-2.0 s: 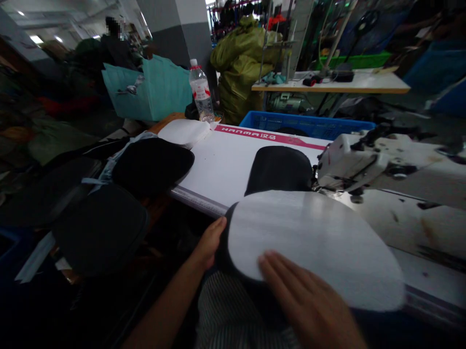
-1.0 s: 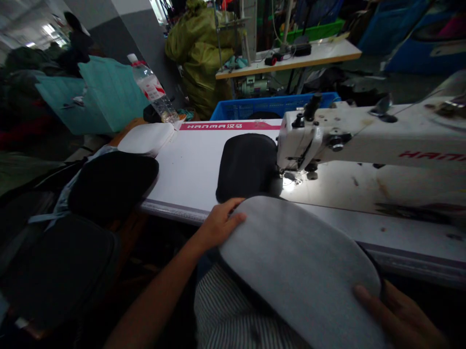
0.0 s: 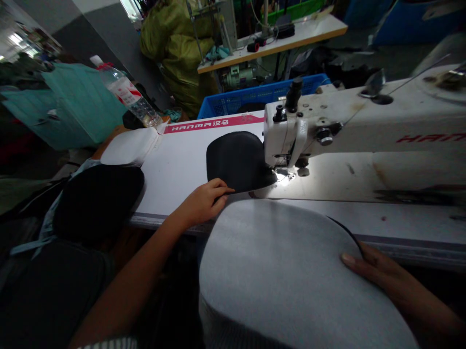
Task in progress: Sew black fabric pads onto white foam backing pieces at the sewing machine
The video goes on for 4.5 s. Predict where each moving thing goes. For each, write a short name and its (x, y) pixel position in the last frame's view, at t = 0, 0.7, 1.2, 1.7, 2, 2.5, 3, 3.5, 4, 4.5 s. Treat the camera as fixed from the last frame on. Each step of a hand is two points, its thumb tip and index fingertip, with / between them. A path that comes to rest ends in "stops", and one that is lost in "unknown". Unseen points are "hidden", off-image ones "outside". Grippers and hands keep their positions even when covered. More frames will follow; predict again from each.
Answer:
black fabric pad: (239, 163) (239, 175) (240, 175) (237, 176) (235, 176) (239, 168) (237, 168) (242, 163) (241, 163) (235, 159)
white foam backing piece with dark underside: (291, 281) (286, 249) (272, 234) (248, 217) (274, 187) hidden hidden hidden hidden hidden
left hand: (225, 196)/(234, 192) (239, 212)/(243, 208) (207, 189)/(211, 200) (212, 193)/(207, 207) (215, 196)/(208, 210) (218, 197)/(210, 212) (253, 204)/(266, 196) (254, 199)/(265, 193) (252, 201)/(264, 193) (263, 193)/(269, 181)
right hand: (343, 251)/(331, 246) (318, 244)/(312, 235) (299, 236)/(297, 228) (262, 205)/(258, 201) (251, 202)/(252, 210) (246, 183)/(242, 187) (264, 211)/(264, 208) (264, 209)/(262, 205) (270, 204)/(267, 197) (280, 188)/(274, 179)

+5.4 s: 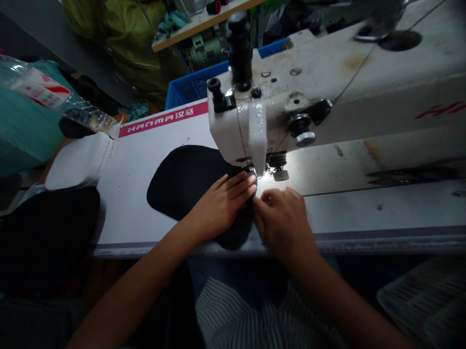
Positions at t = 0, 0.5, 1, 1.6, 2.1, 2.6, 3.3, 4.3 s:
black fabric pad: (198, 189) (197, 186) (195, 179) (195, 174) (195, 173) (194, 172) (195, 204) (219, 215)
left hand: (244, 204)/(256, 188) (241, 198)/(252, 183) (244, 207)/(254, 192) (245, 184)/(246, 169) (240, 191)/(247, 177) (239, 195)/(248, 179) (245, 178)/(236, 166) (253, 254)/(253, 220)
right hand: (255, 207)/(253, 201) (254, 212)/(250, 203) (254, 216)/(250, 211) (253, 207)/(247, 200) (253, 212)/(246, 204) (258, 203)/(250, 192) (259, 187)/(251, 177) (261, 187)/(253, 179)

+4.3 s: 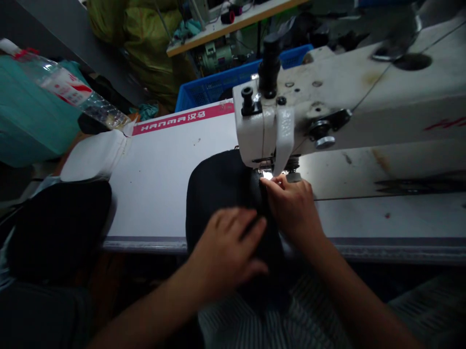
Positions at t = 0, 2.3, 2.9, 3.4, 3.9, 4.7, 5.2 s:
second black fabric pad: hidden (45, 232) (45, 232) (44, 229) (17, 245) (198, 221) (207, 230)
left hand: (262, 253)/(263, 219) (177, 192)/(180, 191) (152, 244)/(146, 226) (71, 243)/(78, 238) (28, 264)/(50, 253) (131, 206)/(137, 200) (164, 194)/(157, 196)
right hand: (271, 188)/(264, 180) (256, 215)/(250, 206) (223, 225)/(219, 209) unknown

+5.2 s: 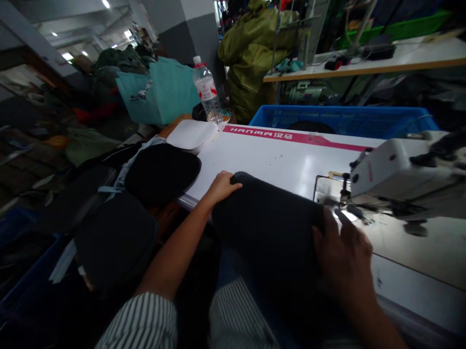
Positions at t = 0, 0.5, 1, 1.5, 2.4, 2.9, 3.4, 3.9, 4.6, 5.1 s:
second black fabric pad: (271, 233) (292, 262) (292, 262) (295, 268) (291, 259) (301, 240) (297, 230) (301, 237) stops
left hand: (240, 186)/(233, 185) (284, 225)/(279, 217) (278, 232)/(268, 236) (280, 231)/(278, 232) (304, 198)/(301, 198) (335, 198)/(338, 197) (331, 198)/(335, 191) (311, 297)/(320, 304) (306, 295)/(326, 303) (326, 313)/(330, 296)
right hand: (315, 229)/(325, 207) (308, 246)/(312, 225) (324, 276)/(316, 253) (323, 275)/(317, 260) (330, 271)/(317, 249) (338, 254)/(327, 234) (340, 252)/(332, 233) (367, 310)/(351, 289) (359, 322)/(349, 298) (345, 320)/(330, 295)

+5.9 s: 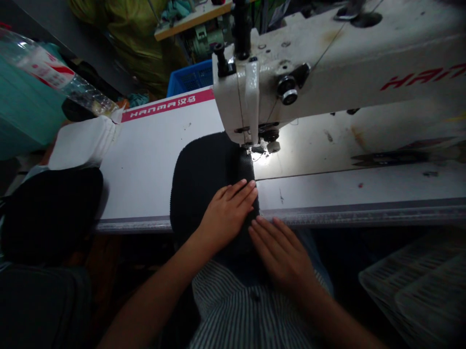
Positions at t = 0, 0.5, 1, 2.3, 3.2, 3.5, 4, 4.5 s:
second black fabric pad: (213, 189) (209, 156) (206, 141) (197, 168) stops
left hand: (249, 207)/(257, 191) (245, 171)/(250, 160) (240, 175)/(244, 160) (248, 164)/(249, 166) (232, 183)/(237, 173) (226, 213)/(229, 190) (222, 203)/(234, 196) (223, 203)/(236, 195)
right hand: (265, 245)/(250, 232) (252, 195)/(243, 188) (248, 162)/(242, 164) (258, 168)/(250, 163) (258, 200)/(248, 193) (253, 204)/(242, 195) (236, 215)/(232, 208) (240, 212)/(236, 205)

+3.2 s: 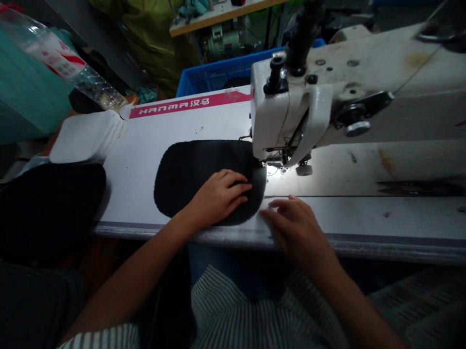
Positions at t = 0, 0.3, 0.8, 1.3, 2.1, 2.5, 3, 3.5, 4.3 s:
second black fabric pad: (208, 180) (207, 180) (208, 182) (209, 181) (207, 170) (209, 181) (214, 201) (213, 201) (221, 192)
left hand: (246, 199)/(251, 188) (238, 231)/(242, 205) (234, 219)/(247, 212) (234, 219)/(248, 212) (250, 183)/(258, 174) (256, 181)/(256, 172) (254, 194)/(268, 180) (252, 190)/(264, 177) (255, 180)/(263, 172)
right hand: (273, 219)/(262, 210) (267, 223)/(256, 212) (248, 234)/(243, 225) (254, 232)/(248, 223) (271, 184)/(265, 174) (268, 193)/(260, 185) (265, 196)/(262, 191) (264, 199)/(260, 191) (270, 191)/(265, 187)

